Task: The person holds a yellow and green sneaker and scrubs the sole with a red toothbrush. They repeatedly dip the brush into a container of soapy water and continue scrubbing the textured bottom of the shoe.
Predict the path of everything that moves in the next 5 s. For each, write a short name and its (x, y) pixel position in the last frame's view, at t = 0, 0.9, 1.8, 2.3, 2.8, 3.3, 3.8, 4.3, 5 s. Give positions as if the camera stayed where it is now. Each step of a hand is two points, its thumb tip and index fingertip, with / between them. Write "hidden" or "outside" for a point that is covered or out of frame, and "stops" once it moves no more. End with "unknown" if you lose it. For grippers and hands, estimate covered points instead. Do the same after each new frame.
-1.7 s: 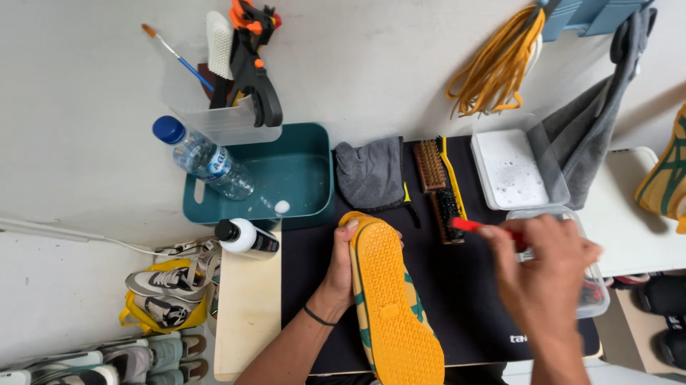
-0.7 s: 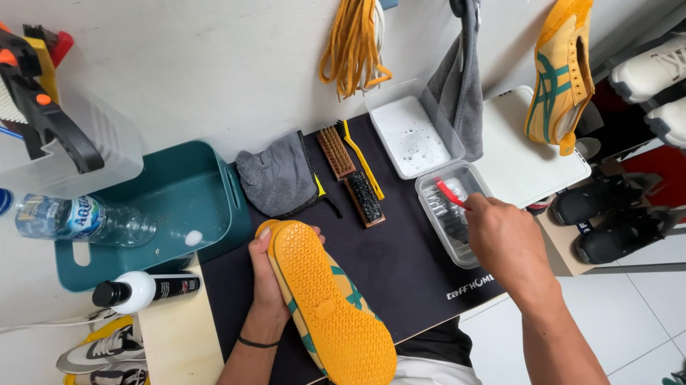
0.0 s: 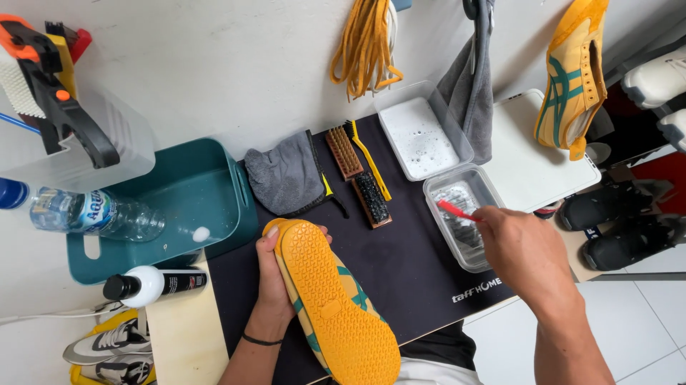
red toothbrush: (488, 222) (504, 221) (339, 210) (338, 200) (332, 207) (322, 218) (322, 225) (324, 227) (333, 227)
left hand: (274, 230)/(318, 230) (275, 230)/(324, 233) (273, 227)/(306, 239) (278, 225)/(295, 239) stops
right hand: (483, 222)/(479, 222) (496, 226)/(494, 219) (296, 225)/(325, 226) (293, 221)/(322, 223) (290, 226)/(317, 228) (285, 225)/(312, 229) (289, 231)/(313, 231) (291, 230)/(314, 233) (298, 233)/(322, 239)

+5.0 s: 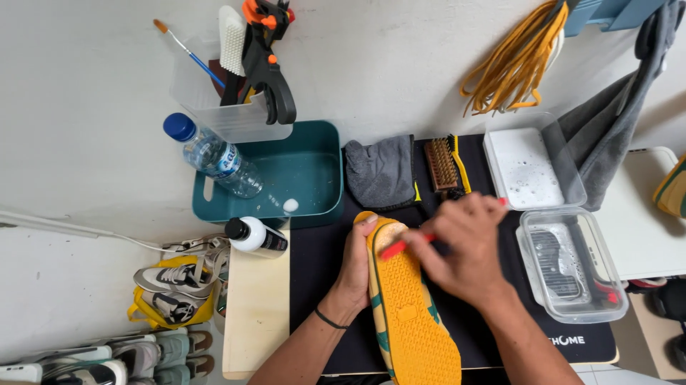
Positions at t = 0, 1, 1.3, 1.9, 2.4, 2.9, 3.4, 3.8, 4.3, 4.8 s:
red toothbrush: (443, 229) (452, 230) (440, 239) (452, 229) (448, 236) (442, 236) (439, 241) (477, 223) (453, 236) (462, 235)
right hand: (407, 225)/(427, 237) (413, 229)/(434, 239) (407, 234)/(428, 244) (417, 226)/(437, 238) (411, 228)/(431, 242) (410, 226)/(429, 241) (409, 225)/(428, 240) (439, 204)/(455, 228) (414, 235)/(434, 244) (418, 236)/(440, 245)

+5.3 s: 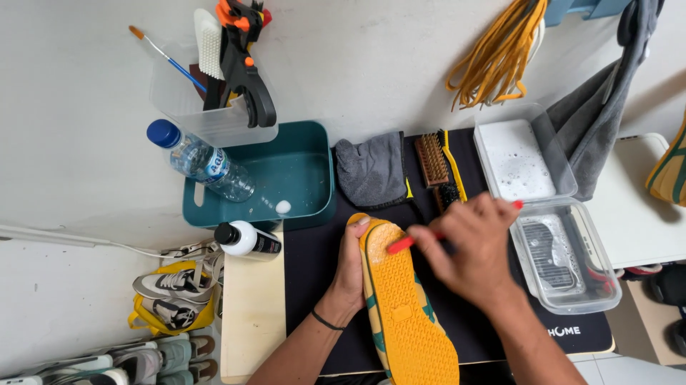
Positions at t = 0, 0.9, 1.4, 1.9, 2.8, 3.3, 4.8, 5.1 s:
red toothbrush: (454, 228) (432, 248) (450, 234) (448, 234) (429, 219) (431, 212) (427, 198) (433, 195)
right hand: (407, 231)/(430, 242) (400, 239)/(422, 249) (407, 232)/(429, 244) (404, 230)/(425, 246) (392, 221)/(414, 232) (393, 214)/(415, 224) (391, 208)/(412, 215) (391, 210)/(412, 216)

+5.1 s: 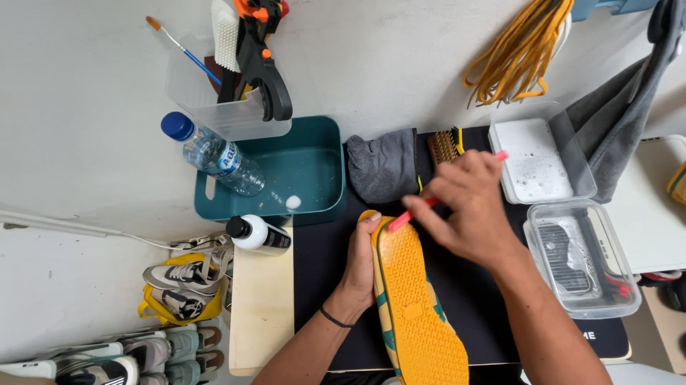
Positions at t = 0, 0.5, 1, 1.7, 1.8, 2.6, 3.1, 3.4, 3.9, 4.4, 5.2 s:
red toothbrush: (447, 192) (437, 212) (436, 232) (463, 236) (451, 250) (448, 253) (452, 250) (447, 254) (466, 231) (474, 229) (652, 252)
left hand: (382, 215)/(399, 234) (378, 211)/(390, 231) (381, 211)/(391, 232) (371, 216)/(389, 227) (368, 217)/(386, 228) (367, 220)/(388, 230) (371, 218)/(389, 235) (371, 219)/(387, 238) (372, 219)/(397, 237) (370, 219)/(392, 233) (366, 221)/(392, 226)
right hand: (403, 207)/(424, 214) (398, 224)/(421, 229) (402, 234)/(422, 239) (415, 234)/(439, 249) (413, 239)/(437, 252) (413, 238)/(442, 255) (410, 240)/(439, 253) (411, 244)/(437, 255) (421, 231)/(446, 250) (421, 226)/(449, 239) (623, 244)/(620, 234)

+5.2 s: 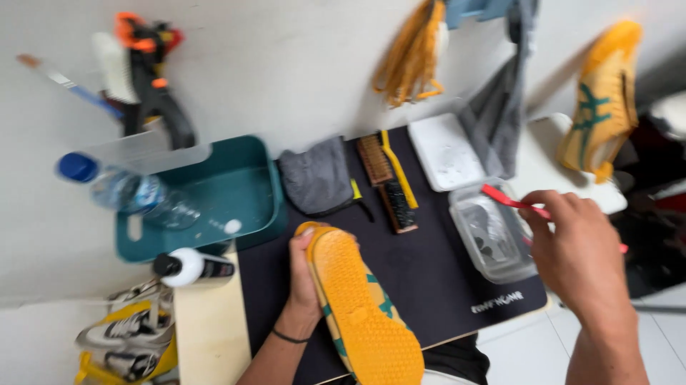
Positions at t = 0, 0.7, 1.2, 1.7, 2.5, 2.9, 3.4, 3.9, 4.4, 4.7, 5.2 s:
red toothbrush: (551, 217) (504, 240) (545, 241) (398, 225) (381, 214) (377, 217) (374, 225) (391, 212) (392, 204) (391, 206) (387, 208)
left hand: (310, 233)/(336, 233) (312, 230)/(337, 235) (311, 230)/(335, 235) (312, 227)/(339, 233) (314, 224)/(334, 235) stops
right hand: (529, 214)/(526, 206) (506, 232)/(509, 247) (526, 234)/(525, 231) (354, 237)/(384, 234) (336, 237)/(369, 230) (341, 234)/(367, 229) (338, 239)/(365, 234) (351, 230)/(378, 229) (348, 223)/(376, 223) (346, 228)/(374, 226) (346, 226)/(373, 228)

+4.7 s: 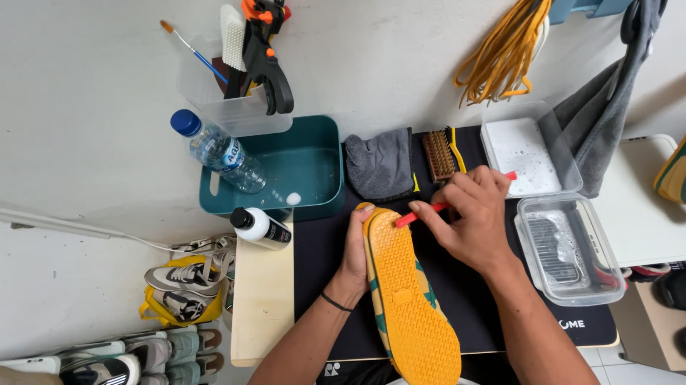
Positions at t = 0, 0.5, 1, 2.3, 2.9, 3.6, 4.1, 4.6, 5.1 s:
yellow and green sneaker: (405, 295) (405, 292) (404, 292) (401, 276) stops
red toothbrush: (454, 200) (451, 201) (442, 209) (445, 187) (450, 184) (431, 191) (429, 203) (439, 206) (452, 213)
left hand: (372, 207)/(380, 221) (374, 207)/(386, 218) (377, 206)/(387, 216) (372, 184)/(383, 203) (368, 187)/(380, 204) (374, 186)/(381, 204) (372, 187)/(377, 203) stops
right hand: (405, 214)/(433, 218) (406, 212)/(432, 219) (404, 216)/(428, 220) (405, 194)/(430, 200) (403, 189)/(428, 198) (394, 191)/(419, 199) (396, 197)/(420, 207) (400, 202)/(427, 213) (410, 207)/(433, 220)

